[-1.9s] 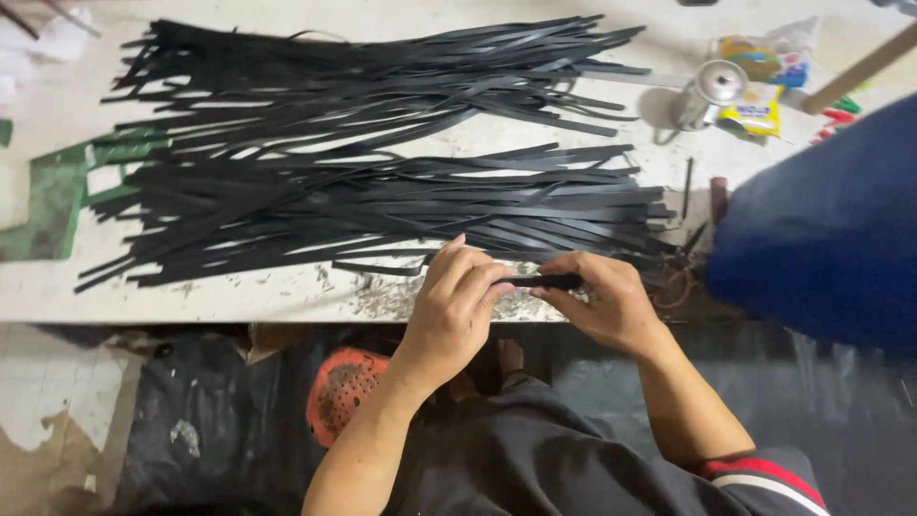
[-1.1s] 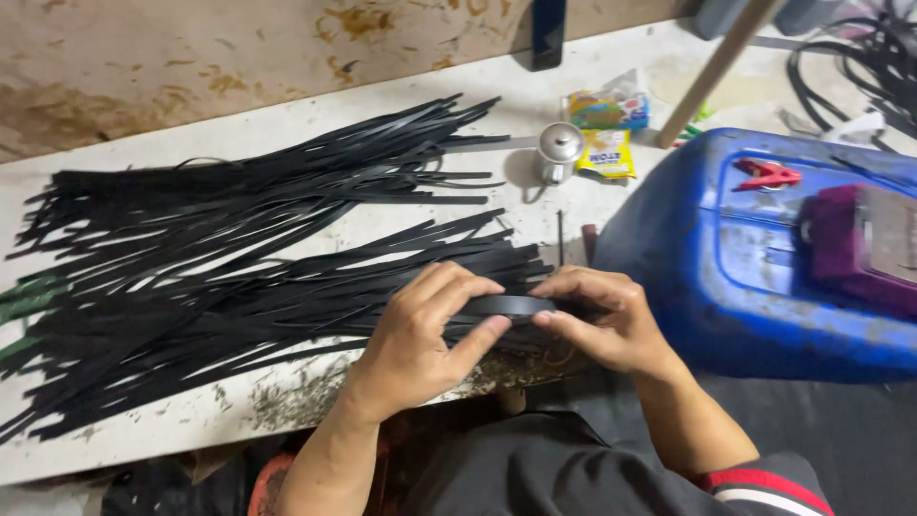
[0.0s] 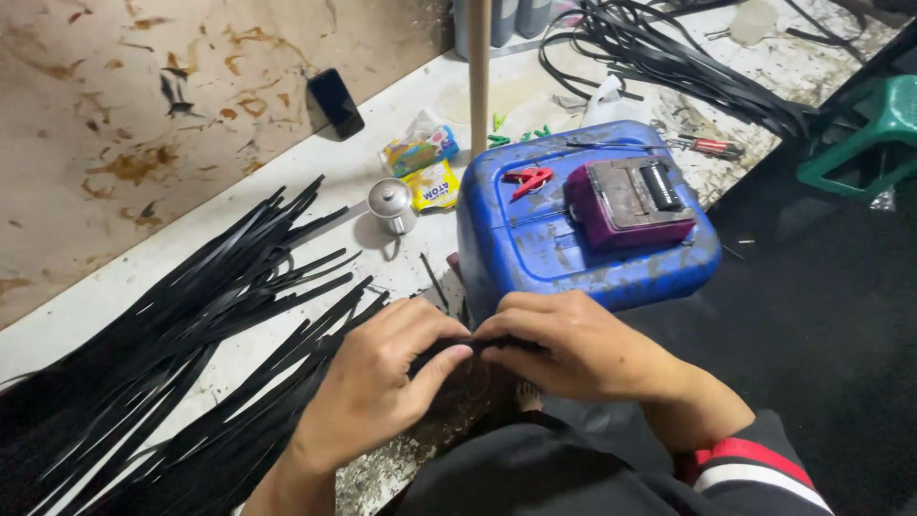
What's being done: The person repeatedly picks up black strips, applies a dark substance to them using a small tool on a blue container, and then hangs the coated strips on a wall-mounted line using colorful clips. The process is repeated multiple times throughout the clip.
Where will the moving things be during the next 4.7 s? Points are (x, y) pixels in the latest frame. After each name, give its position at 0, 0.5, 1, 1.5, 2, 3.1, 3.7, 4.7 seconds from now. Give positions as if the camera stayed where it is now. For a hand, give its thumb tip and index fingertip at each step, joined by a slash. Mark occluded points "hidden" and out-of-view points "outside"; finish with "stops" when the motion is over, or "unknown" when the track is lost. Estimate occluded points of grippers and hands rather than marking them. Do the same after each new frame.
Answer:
long black strip: (476, 343) (589, 219) (622, 188) (623, 190) (634, 186) (670, 183) stops
left hand: (457, 343)/(452, 343) (551, 232)/(548, 227) (589, 198)/(596, 187) (591, 199)/(598, 187) (600, 195)/(613, 183) (636, 204)/(660, 181) (636, 202)/(657, 184) (645, 199)/(653, 198)
right hand: (496, 351)/(482, 336) (642, 214)/(635, 211) (667, 183)/(646, 182) (663, 187)/(649, 184) (676, 187)/(660, 183) (714, 174)/(692, 181) (716, 185)/(698, 178) (711, 177)/(694, 187)

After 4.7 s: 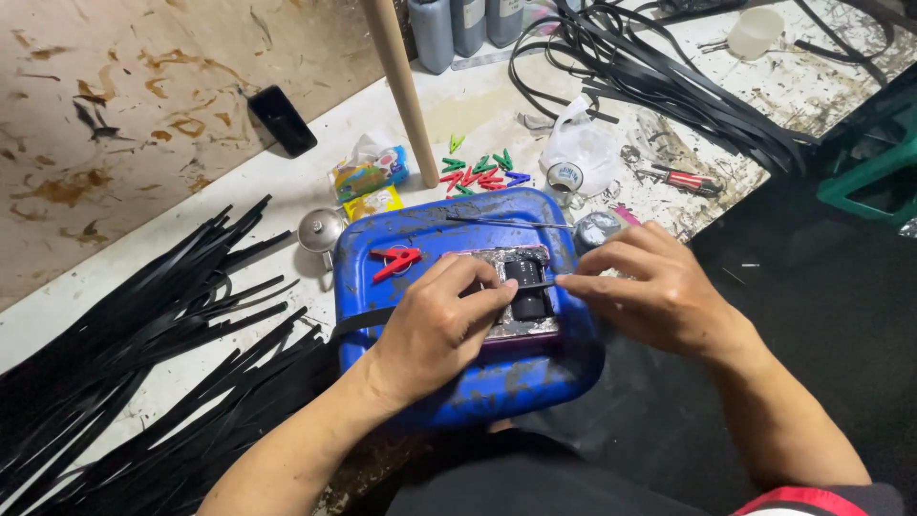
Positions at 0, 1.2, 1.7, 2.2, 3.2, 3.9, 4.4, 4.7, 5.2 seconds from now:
right hand: (581, 281)/(564, 289) (590, 284)/(570, 291) (604, 288)/(584, 293) (598, 292)/(579, 294) (573, 305)/(548, 291) (586, 306)/(569, 295) (585, 303)/(571, 295) (588, 305)/(562, 294) (592, 309)/(577, 299)

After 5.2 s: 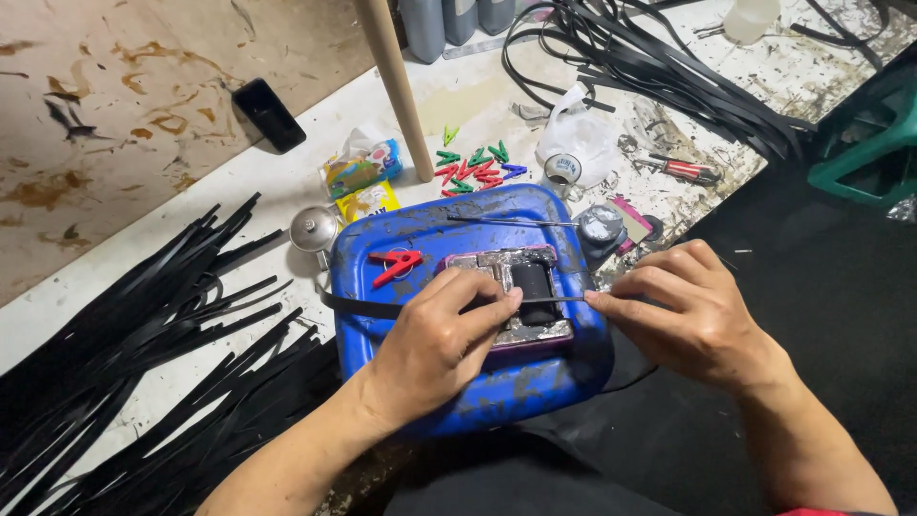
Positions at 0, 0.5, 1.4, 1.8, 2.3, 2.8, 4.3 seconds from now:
long black strip: (552, 300) (550, 294) (546, 297) (544, 297) (540, 296) (537, 294) (572, 292)
left hand: (502, 313)/(522, 293) (501, 312)/(522, 294) (501, 308)/(521, 293) (508, 306)/(520, 298) (506, 302)/(521, 298) (512, 303)/(525, 295) (524, 328)/(538, 287)
right hand: (600, 306)/(584, 296) (597, 305)/(576, 293) (594, 308)/(573, 297) (585, 303)/(570, 299) (579, 303)/(561, 299) (579, 298)/(557, 297) (622, 287)/(598, 287)

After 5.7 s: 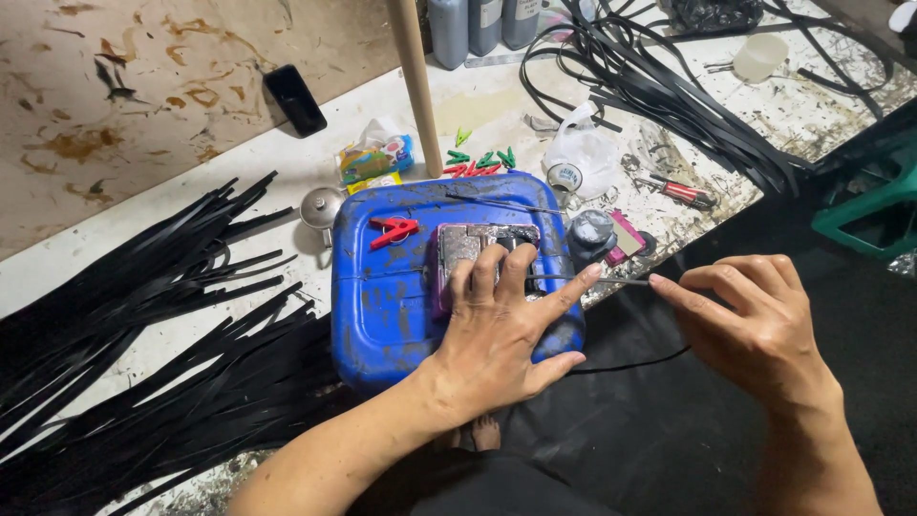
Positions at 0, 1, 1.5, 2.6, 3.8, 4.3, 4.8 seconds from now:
long black strip: (630, 281) outside outside outside outside outside outside
left hand: (582, 361)/(596, 270) outside outside outside outside outside outside
right hand: (679, 281)/(654, 285) outside outside outside outside outside outside

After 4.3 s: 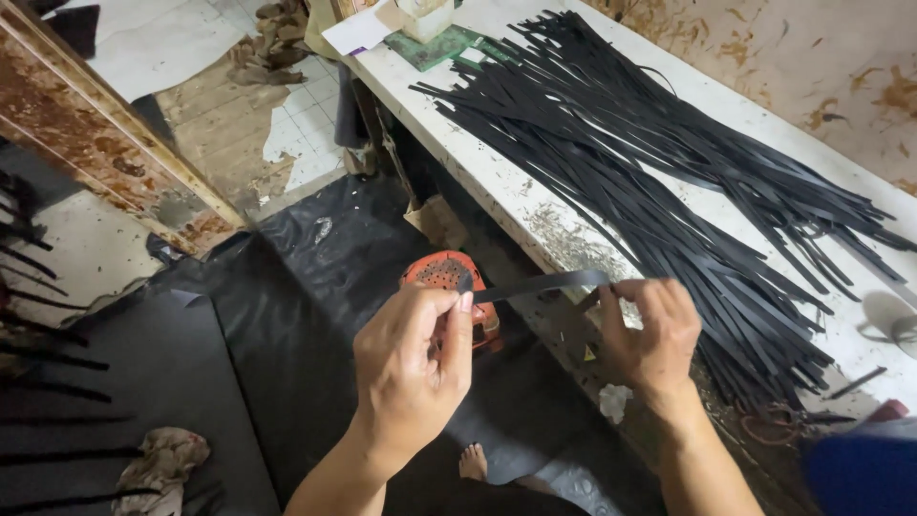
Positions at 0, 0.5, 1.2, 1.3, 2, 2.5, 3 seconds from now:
long black strip: (559, 281) (482, 141) outside outside outside outside outside
left hand: (462, 299)/(454, 318) (423, 190)/(419, 203) (381, 47)/(383, 64) (376, 32)/(378, 51) (355, 14)/(357, 30) outside outside
right hand: (606, 285)/(615, 299) (520, 137)/(529, 149) outside outside outside outside outside

